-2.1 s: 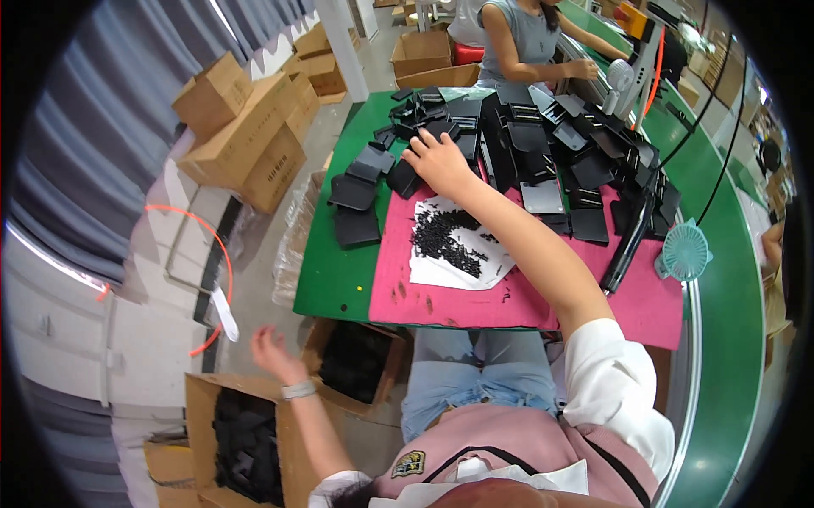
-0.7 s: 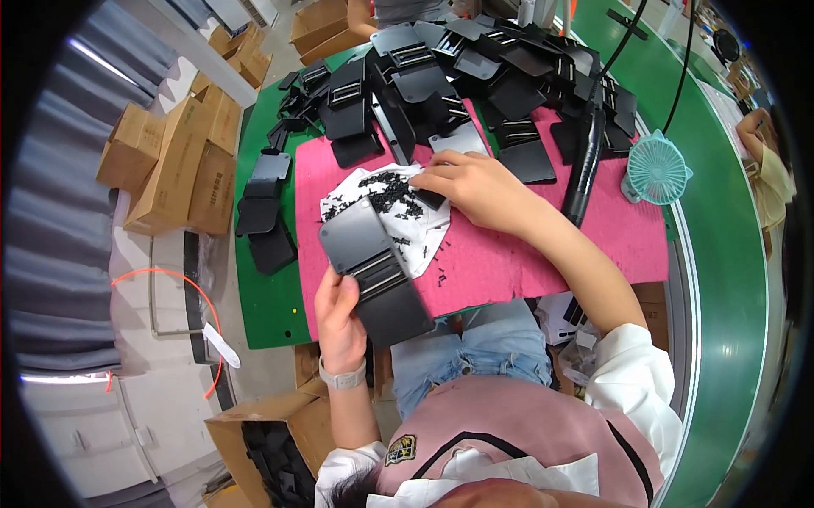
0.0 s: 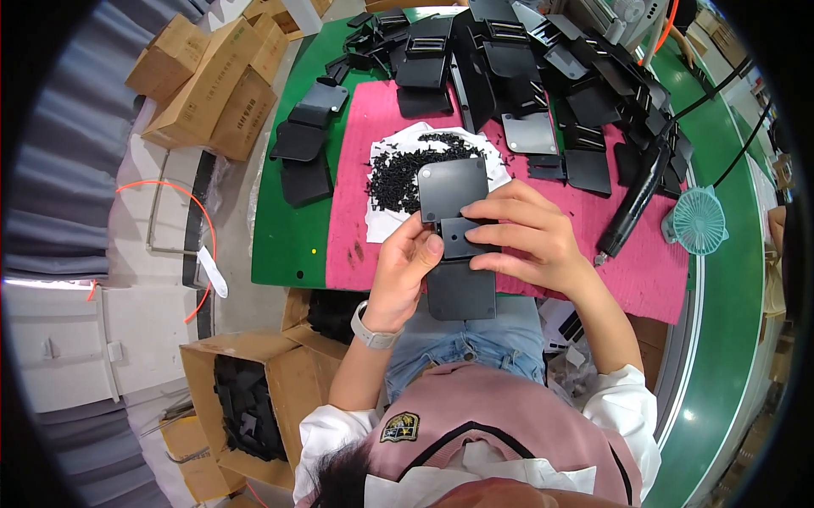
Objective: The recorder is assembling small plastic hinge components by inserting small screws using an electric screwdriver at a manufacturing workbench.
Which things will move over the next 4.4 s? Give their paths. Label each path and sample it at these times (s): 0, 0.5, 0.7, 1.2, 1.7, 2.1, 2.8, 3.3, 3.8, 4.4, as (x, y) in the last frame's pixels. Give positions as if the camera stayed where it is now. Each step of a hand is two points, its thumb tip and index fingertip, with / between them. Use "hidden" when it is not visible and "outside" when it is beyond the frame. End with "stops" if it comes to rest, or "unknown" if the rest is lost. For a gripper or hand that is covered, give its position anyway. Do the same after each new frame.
black electric screwdriver: (637, 197) (637, 197) (637, 197) (632, 197) (665, 179) (677, 228) (667, 267) (675, 245) (668, 229) (649, 206)
black hinged plastic stand: (458, 239) (498, 246) (524, 238) stops
small black hinge cover plate: (467, 237) (504, 245) (530, 237) (537, 233) (537, 233) (537, 233) (537, 233) (537, 233) (531, 235) (526, 235)
left hand: (441, 235)/(448, 206) (464, 229)/(456, 202) (407, 177)/(397, 164) (406, 152)/(401, 150) (481, 204)/(485, 206) (505, 233)/(514, 234) (509, 238)/(521, 240) (503, 258)/(495, 220) (506, 236)/(494, 206) (506, 236)/(496, 207)
right hand: (479, 264)/(480, 234) (509, 276)/(514, 249) (534, 260)/(538, 238) (620, 182)/(654, 184) (674, 180)/(648, 122) (721, 245)/(704, 158) (686, 311)/(689, 233) (698, 275)/(689, 211) (636, 241)/(636, 199) (593, 223)/(603, 193)

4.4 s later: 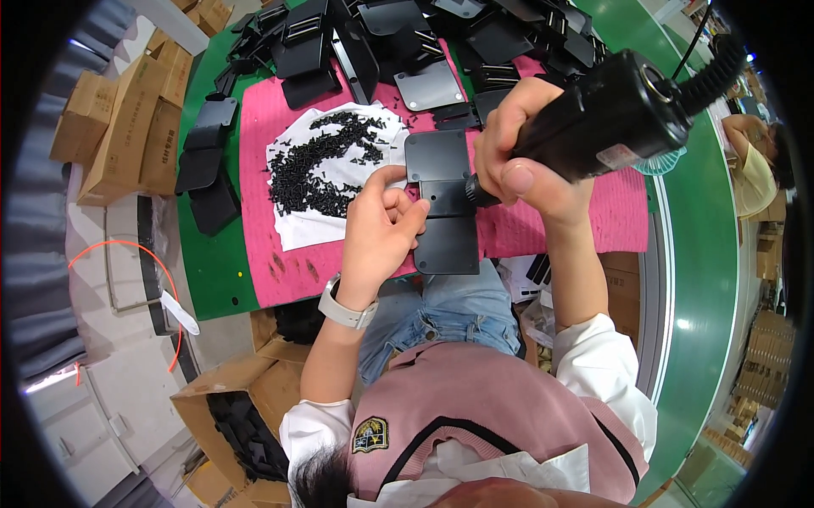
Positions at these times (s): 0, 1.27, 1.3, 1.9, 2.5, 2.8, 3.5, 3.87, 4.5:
black electric screwdriver: (575, 133) (575, 146) (578, 143) (489, 120) (496, 145) (563, 114) (553, 123) stops
black hinged plastic stand: (443, 201) (439, 200) (439, 200) (442, 209) (444, 211) (449, 198) (349, 260) (314, 282) (254, 453)
small black hinge cover plate: (445, 198) (434, 197) (434, 197) (442, 196) (449, 195) (453, 195) (378, 271) hidden hidden
black hinged plastic stand: hidden hidden hidden hidden hidden hidden hidden (449, 139) (467, 136)
left hand: (426, 204)/(409, 175) (418, 215)/(397, 179) (414, 209)/(388, 172) (428, 204)/(412, 182) (434, 202)/(413, 176) (444, 220)/(409, 171) (372, 288)/(312, 207) (274, 304)/(280, 289) (240, 462)/(249, 457)
right hand: (499, 172)/(511, 132) (636, 149)/(581, 93) (635, 146)/(578, 90) (400, 185)/(426, 137) (405, 205)/(427, 149) (562, 92)/(555, 69) (398, 289)/(398, 233) (418, 247)/(393, 245) (452, 146)/(469, 89)

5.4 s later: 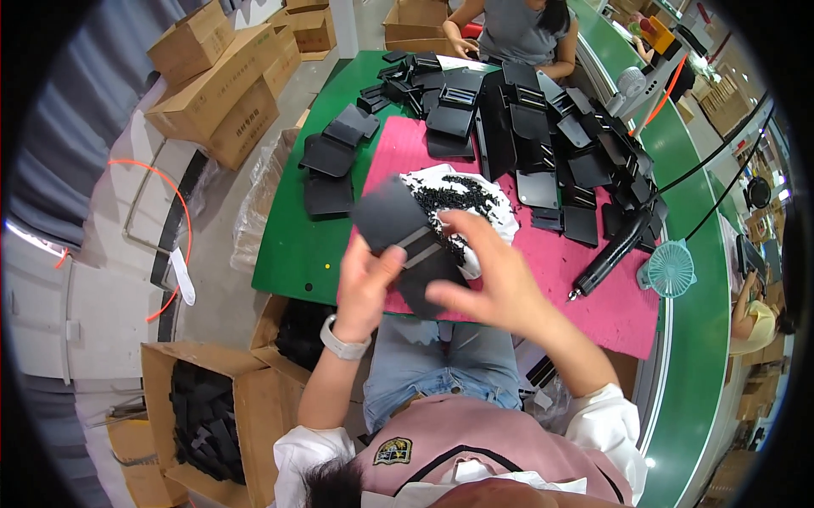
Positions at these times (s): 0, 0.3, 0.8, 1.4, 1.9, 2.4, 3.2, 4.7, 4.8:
black hinged plastic stand: (410, 246) (365, 234) (364, 239) (374, 241) (375, 241) (375, 242) (374, 244) (490, 277) (491, 277)
black hinged plastic stand: (496, 127) (496, 127) (496, 127) (497, 138) (428, 159) stops
black hinged plastic stand: (457, 100) (457, 100) (457, 100) (441, 94) (417, 99) stops
left hand: (401, 248)/(395, 221) (345, 227)/(341, 201) (347, 229)/(346, 208) (352, 229)/(353, 211) (355, 230)/(351, 209) (360, 233)/(354, 210) (359, 232)/(353, 208) (478, 261)/(475, 237) (477, 265)/(476, 239)
right hand: (436, 292)/(448, 215) (443, 154)/(440, 119) (528, 173)/(518, 151) (499, 108)/(490, 94) (496, 135)/(492, 123) (483, 126)/(480, 118) (489, 127)/(494, 119) (494, 264)/(485, 251) (500, 263)/(491, 250)

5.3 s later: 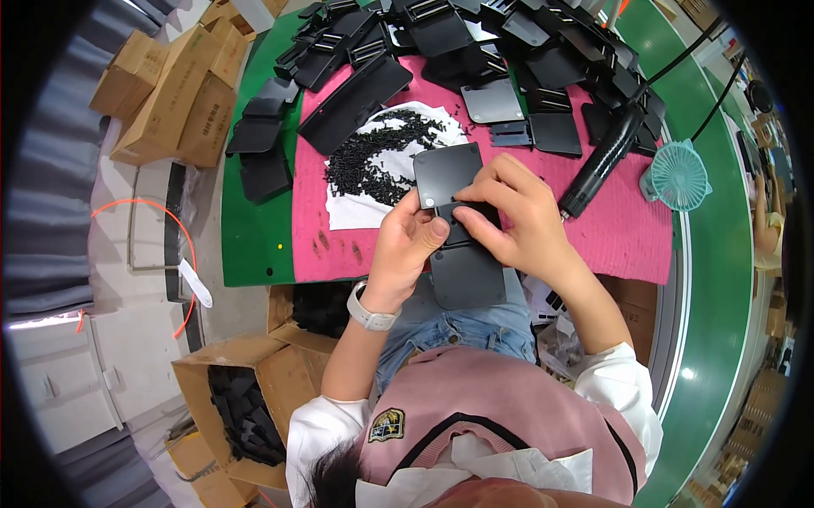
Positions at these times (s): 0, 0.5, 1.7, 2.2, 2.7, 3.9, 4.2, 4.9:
black electric screwdriver: (602, 160) (602, 160) (600, 158) (641, 271) (641, 260) (607, 205) (625, 236) (634, 279)
black hinged plastic stand: (459, 226) (501, 236) (500, 211) (500, 211) (500, 211) (505, 217) (504, 214) (500, 210)
small black hinge cover plate: (467, 222) (508, 240) (504, 210) stops
left hand: (446, 222)/(449, 185) (509, 239)/(501, 199) (442, 174)/(435, 168) (494, 274)/(502, 261) (511, 268)/(495, 231) (488, 210)/(463, 213) (483, 206)/(464, 211) (446, 219)/(442, 218)
right hand: (467, 214)/(467, 196) (544, 210)/(548, 192) (605, 144)/(600, 119) (717, 336)/(711, 238) (714, 311)/(695, 234) (608, 235)/(598, 180) (650, 302)/(646, 208) (665, 364)/(664, 274)

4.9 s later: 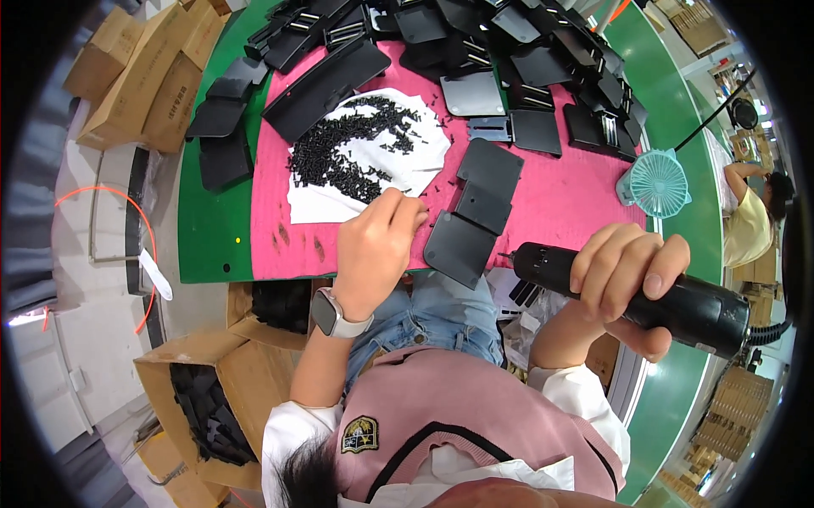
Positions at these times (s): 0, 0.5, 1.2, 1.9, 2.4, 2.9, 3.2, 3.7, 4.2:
black electric screwdriver: (630, 295) (636, 257) (633, 259) (623, 248) (611, 176) (595, 150) (601, 146) (614, 174) (586, 159)
left hand: (419, 215)/(416, 213) (437, 223)/(433, 217) (449, 251)/(444, 245) (466, 255)/(459, 247) (461, 205)/(449, 183) (460, 207)/(449, 188) (464, 210)/(450, 187) (465, 197)/(440, 168) (451, 212)/(413, 181)
right hand: (652, 378)/(658, 291) (679, 312)/(660, 242) (686, 306)/(664, 241) (683, 299)/(666, 229) (596, 192)/(578, 140) (523, 174)/(525, 135) (536, 183)/(519, 140) (596, 220)/(565, 125) (590, 167)/(616, 134)

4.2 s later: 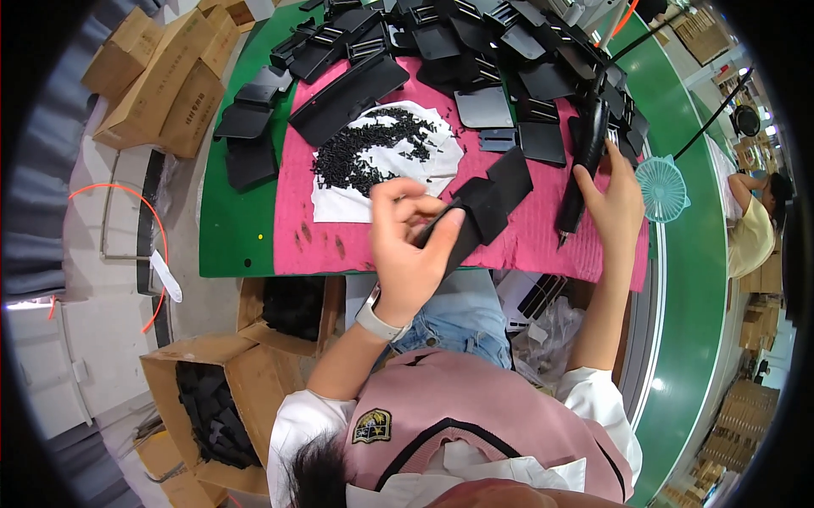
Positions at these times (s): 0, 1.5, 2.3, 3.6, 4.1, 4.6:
black hinged plastic stand: (477, 210) (231, 416) hidden hidden hidden hidden
black hinged plastic stand: (348, 98) (348, 98) (345, 80) (303, 241) (309, 240) (312, 239)
left hand: (456, 213)/(421, 185) (236, 397)/(242, 411) (196, 316)/(196, 310) (274, 240)/(272, 209) (287, 237)/(278, 203) (294, 233)/(285, 204)
right hand: (585, 172)/(609, 139) (396, 337)/(384, 315) (381, 74)/(383, 65) (431, 206)/(432, 194) (439, 207)/(448, 184) (446, 241)/(452, 224)

